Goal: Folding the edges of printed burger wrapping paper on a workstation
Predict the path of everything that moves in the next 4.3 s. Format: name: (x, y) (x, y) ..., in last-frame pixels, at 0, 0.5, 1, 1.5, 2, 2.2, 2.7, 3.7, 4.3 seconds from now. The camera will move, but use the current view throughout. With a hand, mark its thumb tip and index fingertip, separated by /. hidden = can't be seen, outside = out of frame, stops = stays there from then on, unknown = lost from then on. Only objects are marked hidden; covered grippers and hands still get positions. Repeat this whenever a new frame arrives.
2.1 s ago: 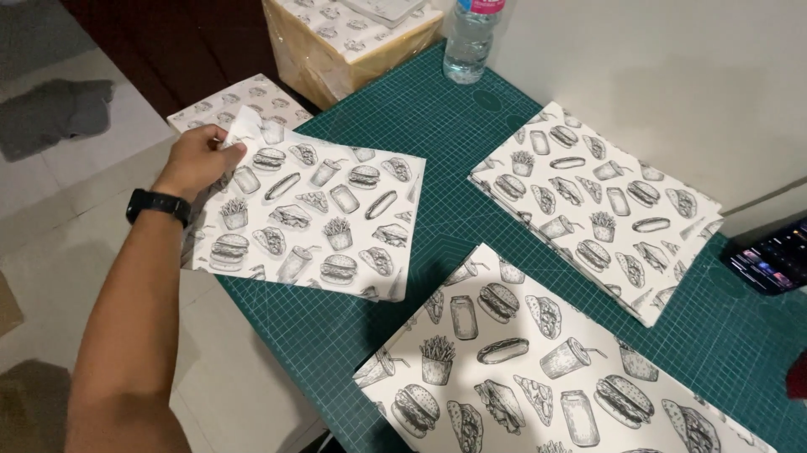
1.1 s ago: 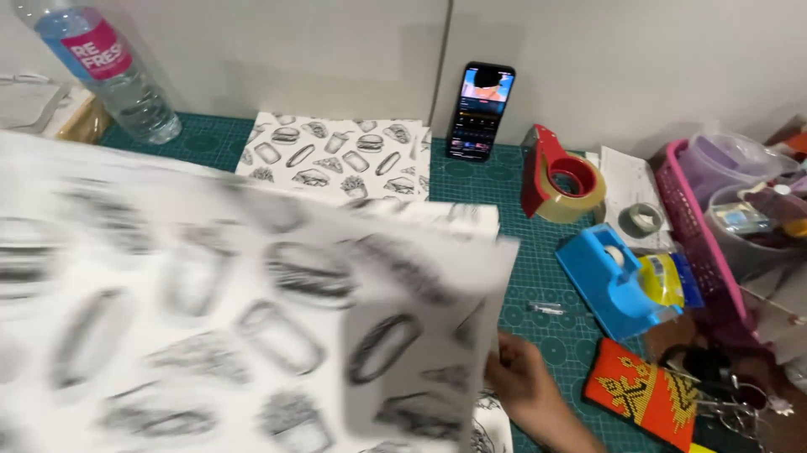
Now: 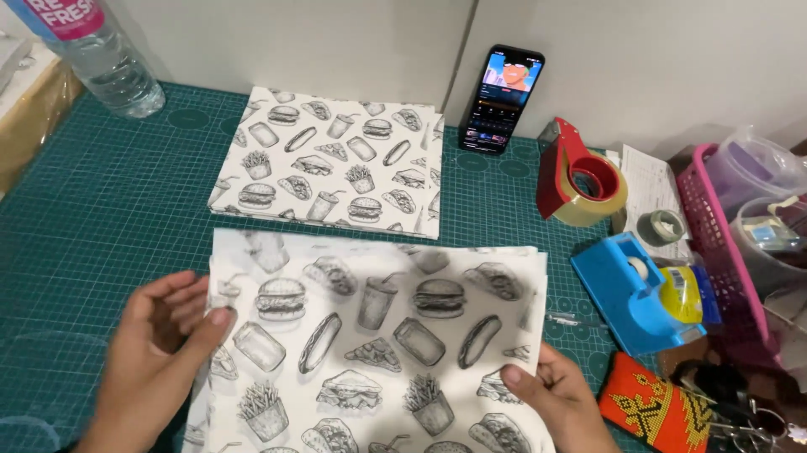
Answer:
burger-print paper sheet: (372, 352) (392, 278) (394, 327) (397, 372) (393, 381) (390, 377) (389, 377) (239, 405) (388, 377)
bundle of burger-print paper sheets: (372, 355) (398, 278) (412, 359) (397, 372) (393, 381) (390, 377) (389, 377) (445, 378) (394, 387)
left hand: (224, 318)/(202, 282) (244, 344)/(226, 290) (247, 339)/(217, 300) (280, 343)/(255, 348) (280, 265)/(276, 266) (277, 257)/(272, 268) (266, 265)/(266, 269) (11, 206)/(20, 242) (263, 270)/(261, 282)
right hand: (505, 364)/(489, 338) (565, 345)/(571, 310) (572, 358)/(586, 331) (528, 333)/(525, 308) (503, 334)/(497, 312) (503, 334)/(497, 313) (505, 335)/(498, 313) (500, 352)/(492, 318) (506, 350)/(492, 325)

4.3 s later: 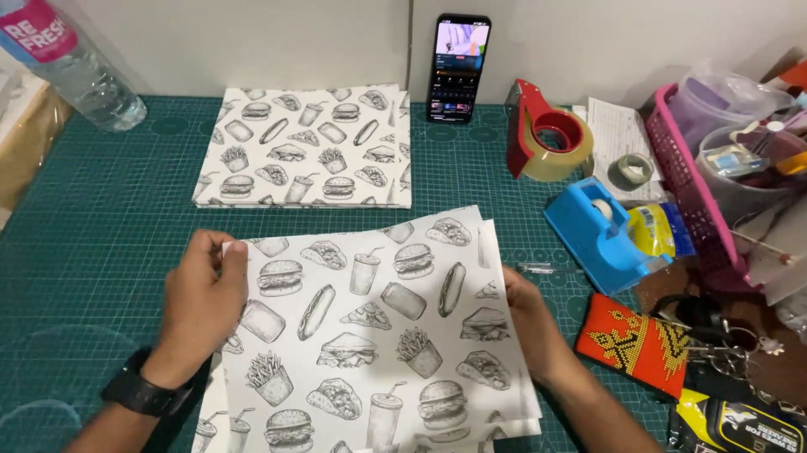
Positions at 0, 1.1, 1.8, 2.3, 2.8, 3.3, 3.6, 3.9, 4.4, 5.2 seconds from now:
bundle of burger-print paper sheets: (372, 340) (370, 328) (393, 272) (379, 287) (383, 304) (368, 279) (330, 121) (353, 60) (312, 135) (301, 142)
left hand: (238, 244)/(239, 256) (243, 285)/(204, 242) (217, 315)/(195, 284) (199, 328)/(185, 308) (196, 329)/(208, 296) (224, 330)/(207, 327) (141, 110)/(79, 34) (122, 89)/(160, 83) (216, 167)/(209, 173) (211, 204)/(204, 187)
right hand: (477, 298)/(463, 277) (499, 302)/(507, 282) (577, 296)/(601, 314) (548, 276)/(562, 269) (555, 265)/(574, 254) (504, 287)/(548, 214) (489, 110)/(502, 72) (489, 53)/(484, 21) (389, 125)/(394, 102) (382, 131)/(382, 113)

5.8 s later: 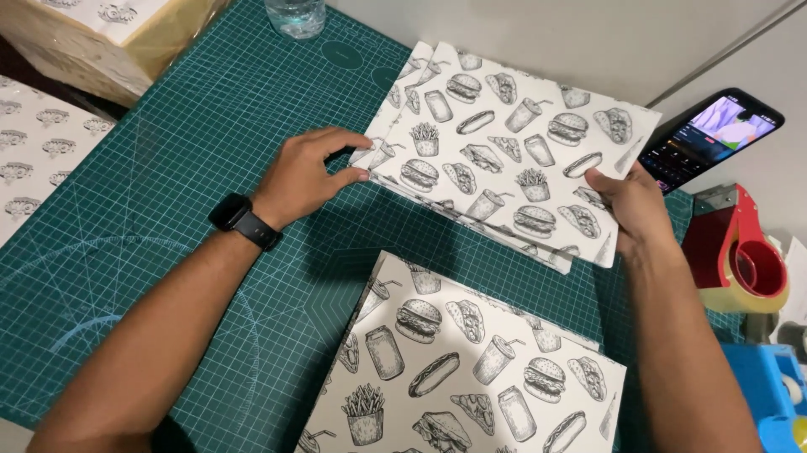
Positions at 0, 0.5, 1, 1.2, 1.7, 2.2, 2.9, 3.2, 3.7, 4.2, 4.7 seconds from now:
bundle of burger-print paper sheets: (507, 151) (495, 152) (494, 151) stops
stack of burger-print wrapping paper: (467, 396) (467, 396) (467, 396) (467, 396) (467, 396) (467, 396) (467, 396) (467, 396) (460, 394) (462, 383) (463, 377)
left hand: (366, 178)/(371, 146) (371, 183)/(374, 154) (379, 180)/(379, 161) (380, 178)/(378, 162) (380, 177)/(379, 161) (378, 175)/(377, 144) (368, 180)/(368, 143) (431, 200)/(430, 207) (584, 366)/(594, 343) (556, 348)/(566, 372) (561, 340)/(569, 363)
right hand: (586, 178)/(596, 154) (574, 176)/(581, 152) (576, 175)/(577, 156) (576, 175)/(578, 153) (562, 254)/(580, 216) (546, 266)/(558, 240) (589, 271)/(591, 248) (641, 370)/(647, 343) (606, 400)/(640, 376) (620, 403)/(646, 386) (635, 414)/(661, 397)

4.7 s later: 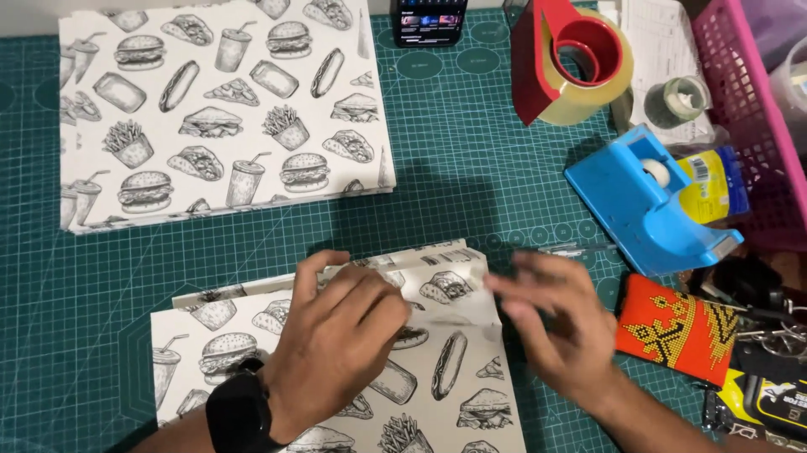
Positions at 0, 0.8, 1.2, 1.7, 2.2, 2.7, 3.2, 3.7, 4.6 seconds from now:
stack of burger-print wrapping paper: (338, 371) (342, 364) (340, 361) stops
left hand: (379, 294)/(394, 317) (383, 316)/(407, 315) (383, 305)/(414, 308) (375, 306)/(413, 305) (371, 306)/(413, 306) (383, 304)/(411, 311) (391, 311)/(413, 314) (403, 315)/(412, 306) (376, 309)/(411, 317)
right hand: (503, 311)/(515, 283) (479, 305)/(494, 275) (483, 295)/(502, 255) (484, 294)/(503, 253) (488, 294)/(501, 257) (500, 309)/(505, 285) (492, 317)/(503, 294) (483, 318)/(498, 299) (482, 296)/(499, 259)

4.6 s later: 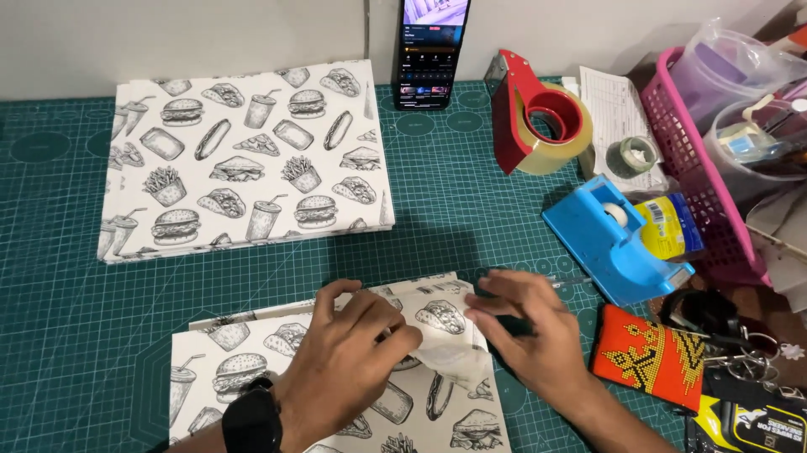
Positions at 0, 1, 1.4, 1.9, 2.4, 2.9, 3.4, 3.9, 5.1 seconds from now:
right hand: (471, 323)/(485, 288) (483, 330)/(484, 311) (468, 332)/(476, 306) (463, 328)/(470, 302) (465, 325)/(470, 296) (475, 324)/(478, 293) (481, 327)/(482, 308) (477, 336)/(483, 315) (477, 324)/(482, 292)

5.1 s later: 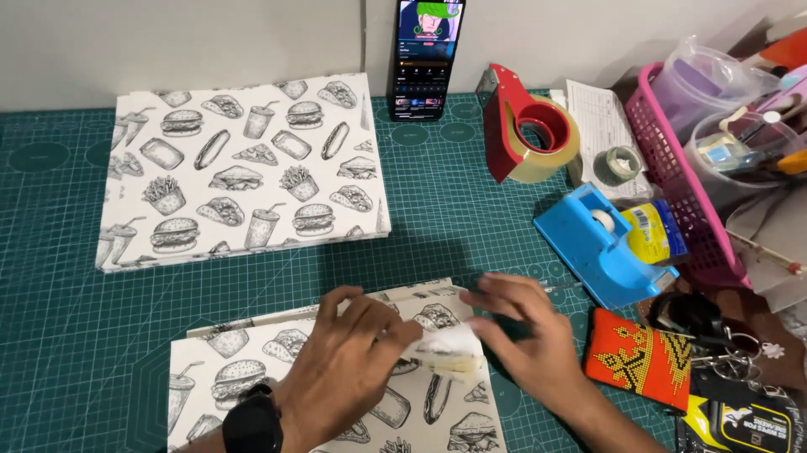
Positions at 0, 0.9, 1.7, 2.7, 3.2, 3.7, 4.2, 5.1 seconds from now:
left hand: (369, 339)/(414, 331) (383, 350)/(413, 340) (380, 334)/(411, 341) (392, 344)/(412, 340) (386, 343)/(411, 341) (383, 342)/(403, 346) (383, 339)/(407, 347) (384, 342)/(414, 343)
right hand: (473, 326)/(478, 296) (464, 334)/(473, 302) (470, 326)/(481, 291) (473, 342)/(478, 318) (465, 337)/(473, 311) (458, 334)/(467, 303) (462, 329)/(470, 296) (475, 347)/(477, 322)

